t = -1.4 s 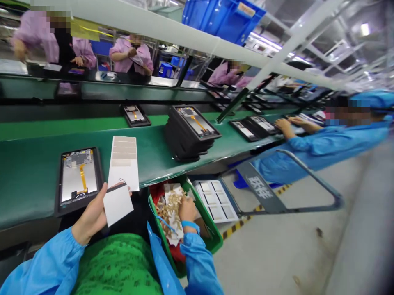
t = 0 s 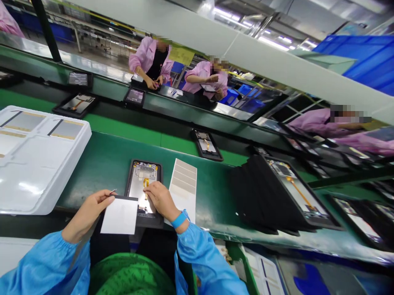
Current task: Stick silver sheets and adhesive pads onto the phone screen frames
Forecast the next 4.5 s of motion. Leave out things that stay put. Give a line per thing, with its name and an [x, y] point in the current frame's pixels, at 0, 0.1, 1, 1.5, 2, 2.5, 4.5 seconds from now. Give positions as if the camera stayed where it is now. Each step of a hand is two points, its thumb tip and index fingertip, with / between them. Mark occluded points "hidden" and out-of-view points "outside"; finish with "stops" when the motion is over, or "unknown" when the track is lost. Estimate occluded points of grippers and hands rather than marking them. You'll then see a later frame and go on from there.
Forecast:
silver rectangular sheet: [120, 216] [125, 211] [147, 194] [147, 195] [145, 195] [142, 196] [176, 133]
black screen frame with orange ribbon cable: [76, 104] [76, 104] [76, 104] [76, 104] [76, 104] [76, 104] [134, 144]
left hand: [116, 197]/[116, 196] [123, 193]/[123, 192] [143, 180]/[138, 179] [141, 180]/[137, 179] [139, 180]/[137, 178] [132, 180]/[126, 171] [130, 147]/[121, 147]
right hand: [147, 191]/[143, 192] [149, 185]/[146, 186] [168, 186]/[164, 184] [161, 192]/[154, 191] [153, 199]/[148, 194] [153, 199]/[149, 194] [207, 198]/[203, 192]

